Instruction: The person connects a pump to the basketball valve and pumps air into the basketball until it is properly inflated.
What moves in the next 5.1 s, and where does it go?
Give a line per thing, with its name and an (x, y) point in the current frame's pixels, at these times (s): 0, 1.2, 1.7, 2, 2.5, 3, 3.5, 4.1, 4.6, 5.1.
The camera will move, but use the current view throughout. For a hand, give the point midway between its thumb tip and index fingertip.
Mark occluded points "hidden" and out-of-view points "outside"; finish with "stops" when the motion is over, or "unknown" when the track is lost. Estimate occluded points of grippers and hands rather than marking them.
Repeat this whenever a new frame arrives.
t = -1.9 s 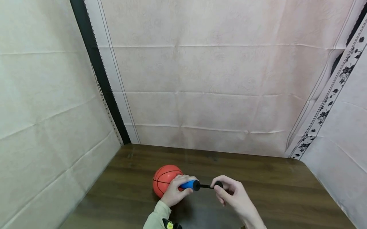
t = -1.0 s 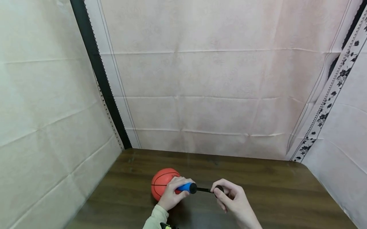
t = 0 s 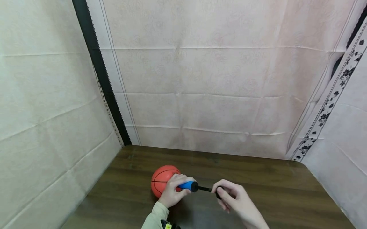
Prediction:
right hand: (212, 190) (213, 187) (197, 186) (191, 186) (212, 188) (196, 186) (202, 189) (199, 190) (197, 191) (205, 193)

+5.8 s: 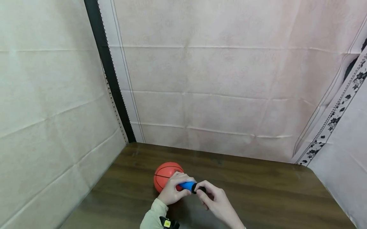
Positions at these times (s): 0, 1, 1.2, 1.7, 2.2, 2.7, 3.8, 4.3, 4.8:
blue and black hand pump: (190, 186) (192, 186) (192, 188) (192, 187) (200, 190) (197, 187) (197, 185) (193, 181) (201, 184)
small orange basketball: (169, 179) (169, 179) (170, 179) (172, 179) (178, 182) (172, 179) (170, 177) (168, 177) (172, 177)
left hand: (193, 186) (195, 187) (195, 188) (196, 187) (205, 190) (200, 187) (198, 185) (197, 182) (204, 184)
right hand: (195, 191) (196, 190) (196, 193) (218, 197) (203, 189) (212, 193) (204, 187) (221, 183) (208, 184)

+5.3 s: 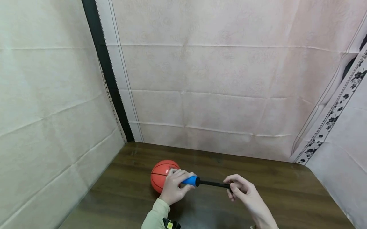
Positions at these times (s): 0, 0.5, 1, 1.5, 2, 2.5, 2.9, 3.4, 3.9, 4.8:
blue and black hand pump: (192, 180) (198, 184) (192, 182) (197, 185) (195, 184) (191, 181) (198, 186) (190, 180) (195, 183) (188, 181)
left hand: (195, 180) (202, 185) (196, 183) (201, 185) (197, 185) (195, 182) (200, 185) (193, 181) (198, 183) (191, 182)
right hand: (225, 184) (205, 187) (225, 188) (205, 184) (217, 192) (214, 182) (206, 187) (225, 184) (206, 183) (215, 190)

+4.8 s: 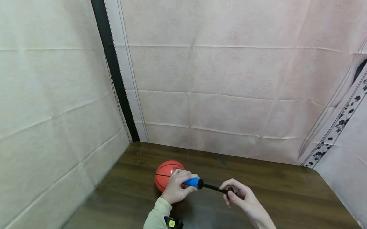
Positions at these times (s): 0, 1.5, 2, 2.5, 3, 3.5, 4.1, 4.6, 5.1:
blue and black hand pump: (195, 182) (199, 185) (201, 190) (194, 183) (201, 189) (205, 188) (202, 186) (203, 184) (199, 182)
left hand: (198, 183) (202, 186) (204, 191) (196, 185) (204, 189) (206, 189) (205, 187) (205, 185) (203, 183)
right hand: (222, 191) (215, 192) (208, 198) (229, 197) (215, 195) (222, 195) (217, 191) (221, 187) (219, 187)

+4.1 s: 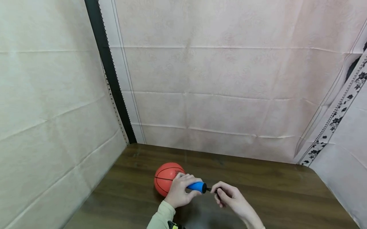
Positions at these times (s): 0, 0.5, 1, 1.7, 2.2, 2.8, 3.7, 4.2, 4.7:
blue and black hand pump: (199, 186) (200, 185) (196, 183) (194, 180) (201, 186) (206, 190) (201, 188) (201, 187) (204, 193)
left hand: (202, 187) (202, 185) (200, 183) (198, 182) (204, 186) (209, 191) (203, 188) (205, 188) (207, 194)
right hand: (214, 191) (218, 187) (216, 187) (228, 187) (218, 191) (213, 194) (233, 197) (217, 192) (214, 199)

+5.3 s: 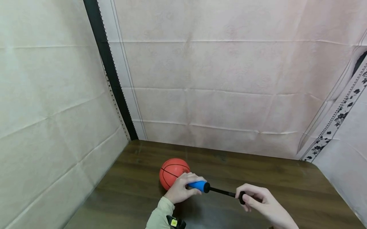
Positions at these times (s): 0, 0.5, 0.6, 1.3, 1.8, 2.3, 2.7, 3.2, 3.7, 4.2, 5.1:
right hand: (239, 197) (224, 196) (220, 194) (212, 197) (223, 197) (233, 195) (213, 194) (213, 198) (232, 195) (212, 191) (229, 193)

